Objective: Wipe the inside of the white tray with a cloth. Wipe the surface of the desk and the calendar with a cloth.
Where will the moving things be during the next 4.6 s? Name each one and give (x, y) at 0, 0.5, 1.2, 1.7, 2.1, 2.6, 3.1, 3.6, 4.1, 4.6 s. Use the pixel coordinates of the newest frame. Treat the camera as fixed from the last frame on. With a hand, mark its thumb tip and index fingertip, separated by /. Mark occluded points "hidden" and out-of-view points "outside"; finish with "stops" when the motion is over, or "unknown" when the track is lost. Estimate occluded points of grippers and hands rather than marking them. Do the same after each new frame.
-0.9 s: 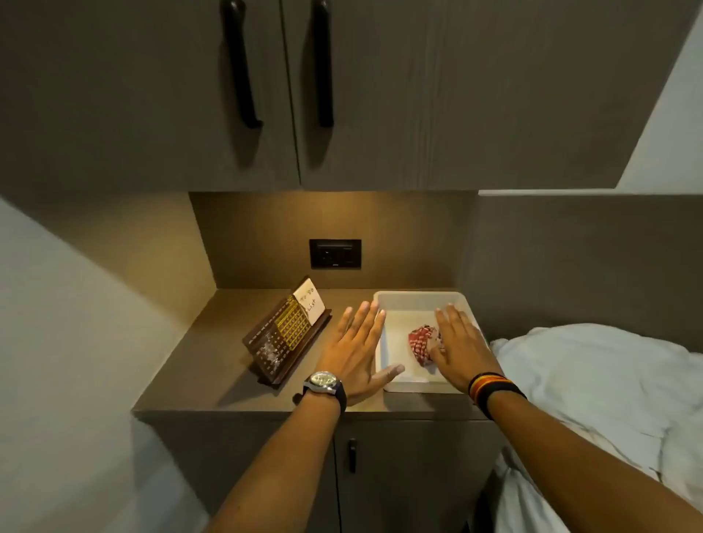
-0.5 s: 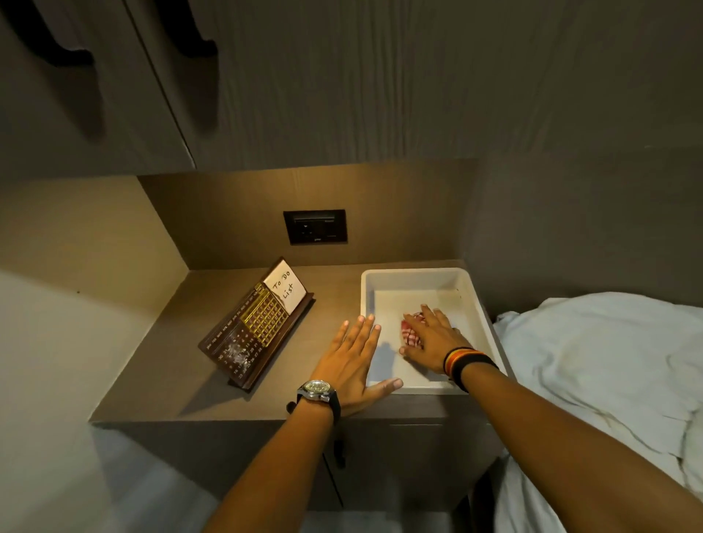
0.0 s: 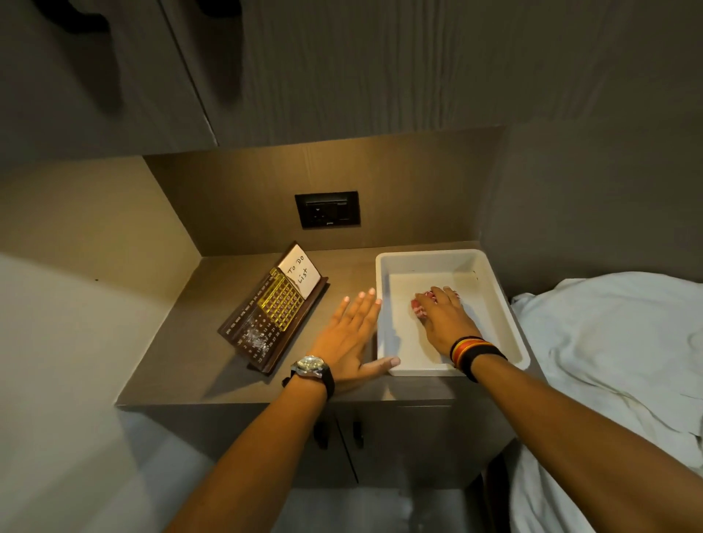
red and white checkered cloth: (428, 302) (281, 295) (254, 321) (243, 332) (255, 320) (251, 345) (278, 320) (302, 285) (279, 313) (282, 280)
brown wooden desk calendar with to-do note: (275, 307) (275, 307) (282, 299) (284, 299) (288, 297) (290, 300) (292, 299) (289, 304) (292, 298) (289, 304)
left hand: (392, 354)/(374, 296) (248, 349)/(242, 272) (257, 361)/(256, 282) (261, 356)/(256, 283) (266, 354)/(259, 280) (269, 357)/(259, 282) (273, 359)/(263, 279) stops
right hand: (423, 312)/(418, 289) (292, 313)/(291, 278) (258, 340)/(261, 308) (251, 353)/(244, 319) (264, 339)/(254, 307) (272, 355)/(259, 327) (287, 336)/(282, 307) (312, 298)/(305, 276) (293, 327)/(284, 300) (301, 295)/(287, 271)

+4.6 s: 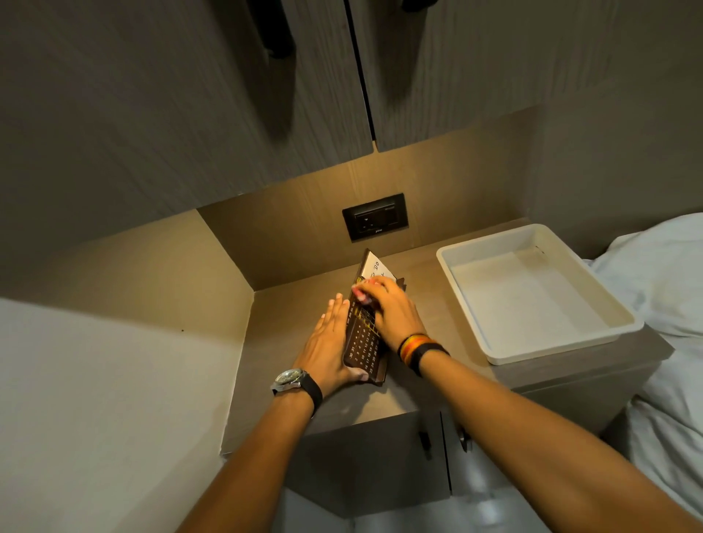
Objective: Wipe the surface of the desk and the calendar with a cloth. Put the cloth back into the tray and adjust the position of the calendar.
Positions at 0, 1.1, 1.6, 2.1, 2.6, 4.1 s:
red and white checkered cloth: (364, 292) (369, 352) (482, 262) (488, 302) (514, 293) (514, 293)
brown wooden desk calendar with to-do note: (370, 316) (378, 308) (385, 312) (385, 312) (385, 312) (357, 318)
left hand: (374, 372)/(345, 295) (376, 368)/(347, 294) (416, 323)/(380, 266) (504, 325)/(463, 289) (459, 329)/(422, 302) (309, 338)/(299, 318)
right hand: (380, 304)/(361, 283) (380, 371)/(360, 346) (494, 278)/(481, 248) (498, 316)/(497, 279) (448, 277)/(444, 252) (413, 306)/(409, 289)

